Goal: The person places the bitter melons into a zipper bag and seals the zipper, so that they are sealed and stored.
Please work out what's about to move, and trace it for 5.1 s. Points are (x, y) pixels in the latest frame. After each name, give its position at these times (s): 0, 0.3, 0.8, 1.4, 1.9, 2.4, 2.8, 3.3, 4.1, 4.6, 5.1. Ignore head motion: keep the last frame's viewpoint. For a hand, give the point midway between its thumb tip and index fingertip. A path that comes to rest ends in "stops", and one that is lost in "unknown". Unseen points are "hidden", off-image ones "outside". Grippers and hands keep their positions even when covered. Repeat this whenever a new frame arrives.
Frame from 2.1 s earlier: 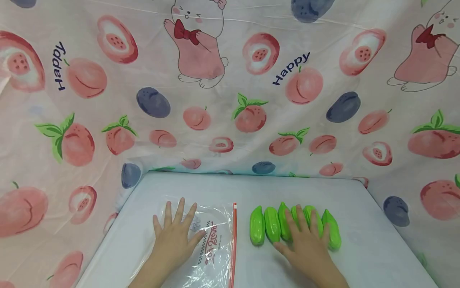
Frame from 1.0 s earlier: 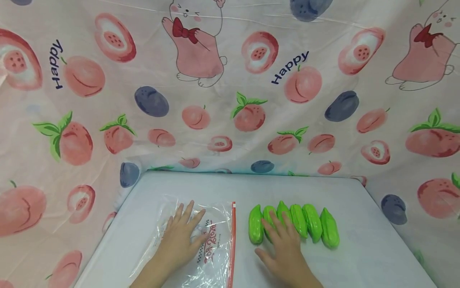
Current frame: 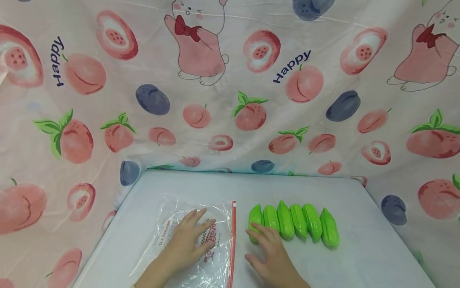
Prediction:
left hand: (216, 230) (218, 233) (224, 240) (227, 247) (227, 248) (225, 250) (224, 248) (222, 246) (220, 245) stops
right hand: (247, 242) (245, 247) (240, 254) (238, 258) (238, 259) (235, 262) (233, 263) (234, 261) (230, 261) (229, 266) (229, 266)

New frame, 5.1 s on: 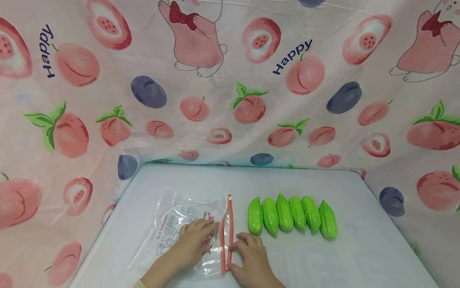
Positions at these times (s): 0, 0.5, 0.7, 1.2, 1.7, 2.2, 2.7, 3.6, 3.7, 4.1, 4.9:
right hand: (228, 258) (228, 257) (229, 257) (229, 257) (229, 258) (228, 258) (228, 257) (228, 256) (228, 256) (227, 252) (223, 240)

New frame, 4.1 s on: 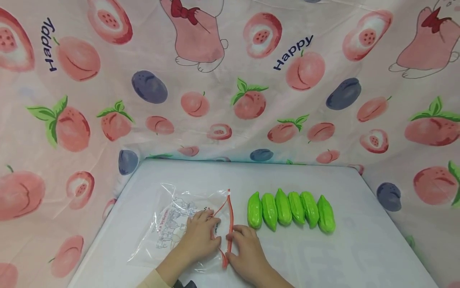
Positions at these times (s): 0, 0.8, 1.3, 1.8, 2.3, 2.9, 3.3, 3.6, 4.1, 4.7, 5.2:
clear zipper bag with red seal: (187, 228) (182, 230) (181, 230) (181, 230) (179, 231) (177, 231) (179, 231) stops
left hand: (221, 228) (217, 230) (214, 227) (208, 224) (209, 226) (215, 231) (214, 236) (214, 233) (211, 230) (208, 231) (205, 228)
right hand: (227, 245) (223, 234) (225, 231) (225, 230) (224, 228) (221, 220) (223, 216) stops

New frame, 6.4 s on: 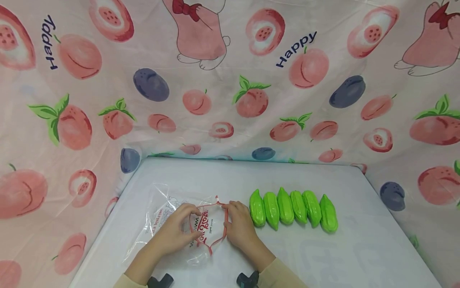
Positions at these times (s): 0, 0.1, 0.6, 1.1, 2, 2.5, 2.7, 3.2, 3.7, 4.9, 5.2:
right hand: (225, 214) (225, 214) (225, 214) (224, 214) (222, 214) (226, 212) (226, 211) (234, 207) (248, 206) (284, 200) (295, 199)

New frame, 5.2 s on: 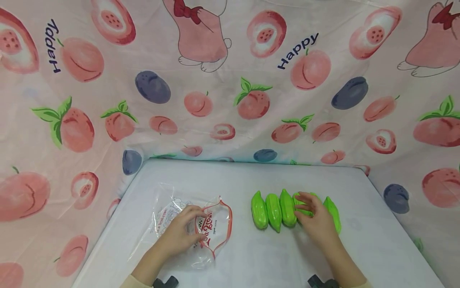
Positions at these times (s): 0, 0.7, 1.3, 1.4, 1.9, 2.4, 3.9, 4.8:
green bitter melon: (332, 216) (332, 216) (332, 216) (332, 216) (332, 216) (331, 216) (335, 216) (319, 211)
right hand: (297, 201) (322, 201) (339, 202) (341, 202) (342, 206) (340, 208) (342, 210) (323, 206)

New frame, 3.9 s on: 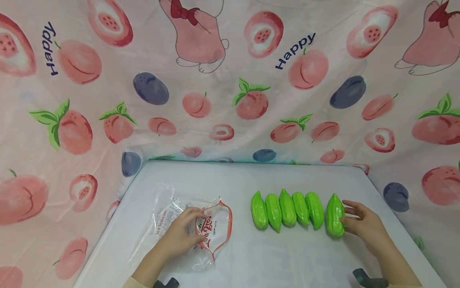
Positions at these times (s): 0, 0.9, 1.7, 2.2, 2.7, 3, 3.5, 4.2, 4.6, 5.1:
green bitter melon: (335, 215) (318, 210) (286, 211) (263, 211) (242, 215) (236, 217) (226, 219) (220, 223) (218, 224) (215, 226)
right hand: (342, 209) (323, 205) (292, 204) (269, 205) (247, 209) (240, 210) (232, 212) (225, 217) (223, 219) (221, 220)

